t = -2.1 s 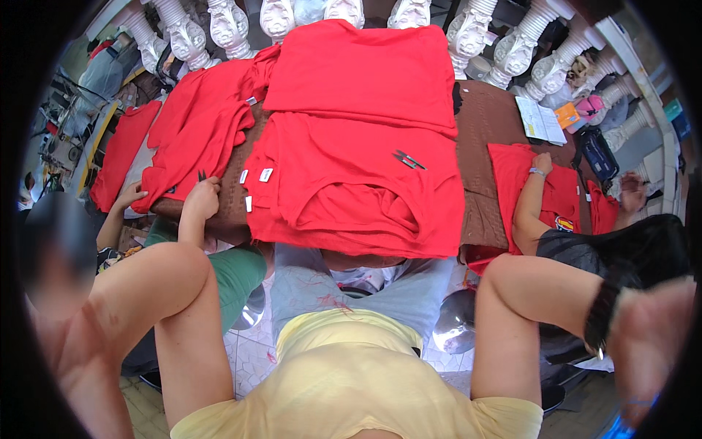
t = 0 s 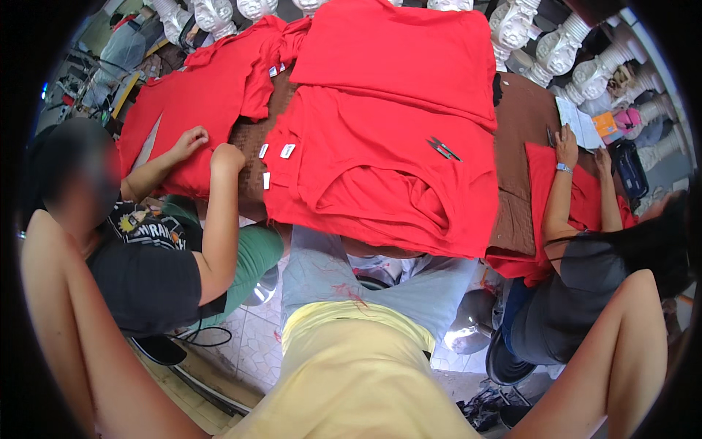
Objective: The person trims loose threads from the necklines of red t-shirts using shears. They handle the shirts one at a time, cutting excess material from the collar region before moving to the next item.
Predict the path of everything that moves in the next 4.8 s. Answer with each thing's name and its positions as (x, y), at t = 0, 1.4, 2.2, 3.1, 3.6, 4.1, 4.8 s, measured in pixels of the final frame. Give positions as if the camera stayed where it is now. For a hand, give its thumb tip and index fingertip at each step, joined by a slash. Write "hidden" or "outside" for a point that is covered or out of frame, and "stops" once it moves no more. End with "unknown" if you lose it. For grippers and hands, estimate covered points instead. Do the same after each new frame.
black thread snips: (443, 148) (443, 148) (437, 171) (420, 168) (438, 164) (481, 178) (532, 167)
red t-shirt: (384, 165) (384, 165) (388, 161) (386, 161) (384, 160) (378, 161) (393, 139)
left hand: (263, 148)/(261, 145) (219, 122)/(215, 118) (403, 163)/(396, 156) (397, 162)/(391, 158) (393, 162)/(387, 158) (292, 183)/(281, 175) (309, 157)/(299, 124)

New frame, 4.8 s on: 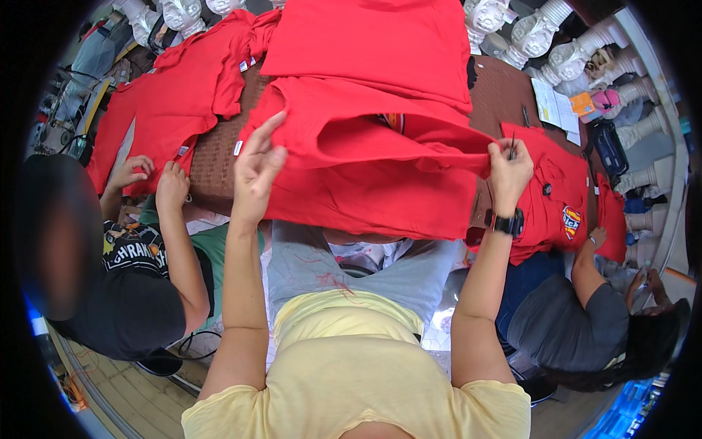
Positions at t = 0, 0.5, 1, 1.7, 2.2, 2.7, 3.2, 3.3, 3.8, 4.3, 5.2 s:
black thread snips: (511, 150) (366, 160) (477, 168) (476, 175) (445, 205) (460, 204) (349, 156) (354, 155) (370, 163) (367, 167) (398, 175)
red t-shirt: (371, 127) (369, 131) (367, 135) (368, 137) (366, 157) (375, 154) (373, 144) (373, 144) (380, 144) (375, 145) (375, 149)
left hand: (288, 151)/(276, 118) (312, 139)/(305, 116) (257, 125)/(271, 115) (256, 139)/(264, 129) (265, 176)/(267, 175) (379, 243)/(388, 234) (305, 158)/(294, 143) (308, 137)/(300, 125) (297, 91)/(293, 96) (290, 115)/(285, 118) (322, 178)/(315, 173)
right hand: (487, 143)/(492, 147) (341, 161)/(344, 154) (459, 157)/(464, 154) (459, 165)/(461, 169) (427, 199)/(430, 200) (430, 197)/(434, 193) (343, 168)/(351, 149) (345, 168)/(354, 151) (350, 172)/(360, 163) (348, 174)/(356, 163) (377, 184)/(376, 173)

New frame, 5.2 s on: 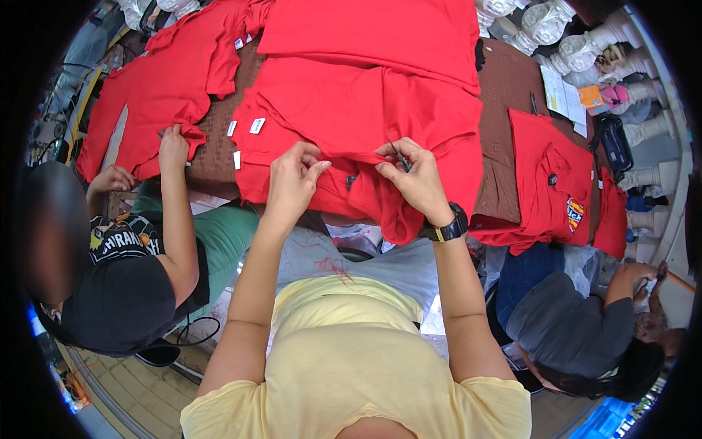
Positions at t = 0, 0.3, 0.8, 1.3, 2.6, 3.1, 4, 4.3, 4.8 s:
black thread snips: (401, 158) (366, 163) (330, 167) (366, 165) (416, 146) (422, 156) (402, 174) (403, 175) (364, 178)
left hand: (321, 159)/(313, 155) (314, 162)/(312, 162) (310, 168)/(310, 167) (321, 232)/(323, 218) (370, 159)/(363, 145) (379, 158)/(374, 152) (366, 173)/(358, 168) (361, 165)/(358, 164) (352, 168)/(354, 169)
right hand: (380, 167)/(379, 155) (351, 154)/(346, 161) (330, 147)/(325, 175) (354, 145)/(352, 163) (394, 138)/(388, 149) (399, 146)/(395, 156) (378, 163)/(375, 165) (381, 165)/(377, 171) (372, 178)/(371, 203)

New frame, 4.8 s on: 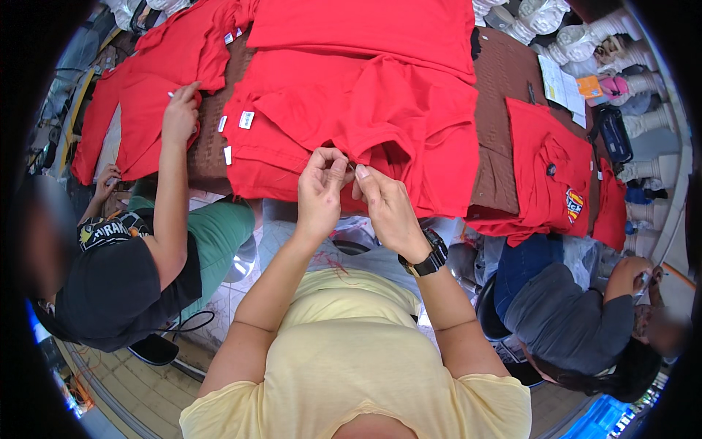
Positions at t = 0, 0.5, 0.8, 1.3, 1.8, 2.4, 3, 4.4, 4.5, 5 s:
black thread snips: (355, 168) (353, 168) (354, 166) (410, 157) (391, 145) (360, 156) (362, 155) (394, 145) (392, 146) (380, 161)
left hand: (343, 158)/(345, 160) (342, 157)/(342, 160) (345, 163)/(345, 165) (350, 184)/(333, 170) (359, 145)/(348, 134) (347, 139)/(348, 141) (357, 150)/(357, 153) (354, 142)/(353, 142) stops
right hand: (363, 168)/(363, 193) (360, 162)/(360, 192) (363, 163)/(359, 197) (390, 149)/(390, 148) (372, 138)/(376, 132) (371, 155)/(360, 184) (367, 152)/(365, 184) (374, 142)/(377, 136) (373, 142)/(377, 136) (380, 155)/(372, 178)

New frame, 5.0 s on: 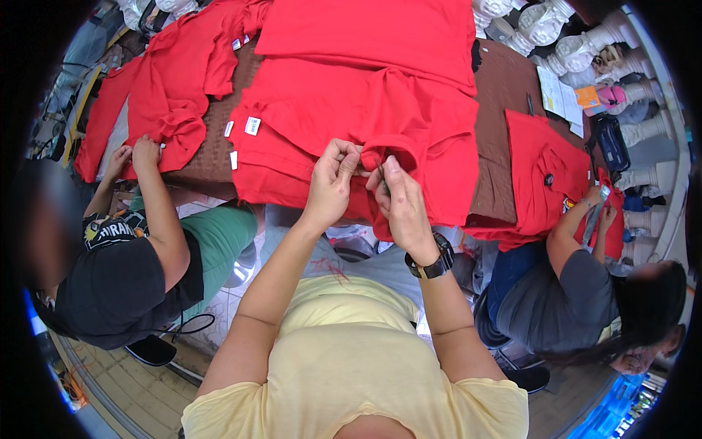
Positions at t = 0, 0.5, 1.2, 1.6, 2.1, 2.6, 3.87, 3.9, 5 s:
black thread snips: (383, 170) (367, 165) (363, 171) (363, 169) (408, 177) (400, 157) (361, 168) stops
left hand: (356, 151)/(358, 156) (359, 159)/(358, 162) (357, 165)/(357, 165) (355, 164)/(356, 166) (360, 179)/(355, 171) (372, 177)/(362, 160) (357, 163)/(356, 166) (357, 163)/(356, 166) (354, 162)/(352, 160)
right hand: (384, 164)/(375, 187) (373, 166)/(365, 195) (367, 161)/(365, 190) (367, 161)/(366, 191) (390, 169)/(390, 180) (384, 152)/(381, 165) (364, 167)/(364, 193) (364, 166)/(364, 193) (371, 172)/(363, 195)

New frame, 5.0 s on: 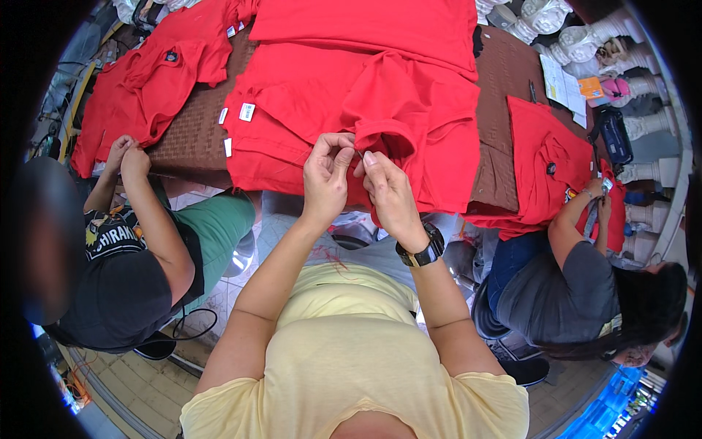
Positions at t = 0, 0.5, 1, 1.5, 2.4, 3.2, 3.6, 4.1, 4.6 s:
black thread snips: (362, 157) (358, 152) (402, 137) (407, 139) (472, 119) (424, 151) (409, 150) (390, 154) (414, 154)
left hand: (352, 147)/(350, 146) (355, 152)/(353, 153) (368, 170)/(356, 160) (351, 136)/(354, 116) (435, 110)/(445, 92) (370, 135)/(363, 112) (366, 141)/(362, 128) (359, 144)/(359, 143) (364, 141)/(365, 146)
right hand: (369, 157)/(361, 181) (362, 152)/(364, 178) (376, 131)/(384, 147) (382, 136)/(381, 139) (455, 101)/(465, 103) (411, 137)/(417, 123) (390, 139)/(390, 123) (377, 144)/(380, 140) (401, 138)/(402, 130)

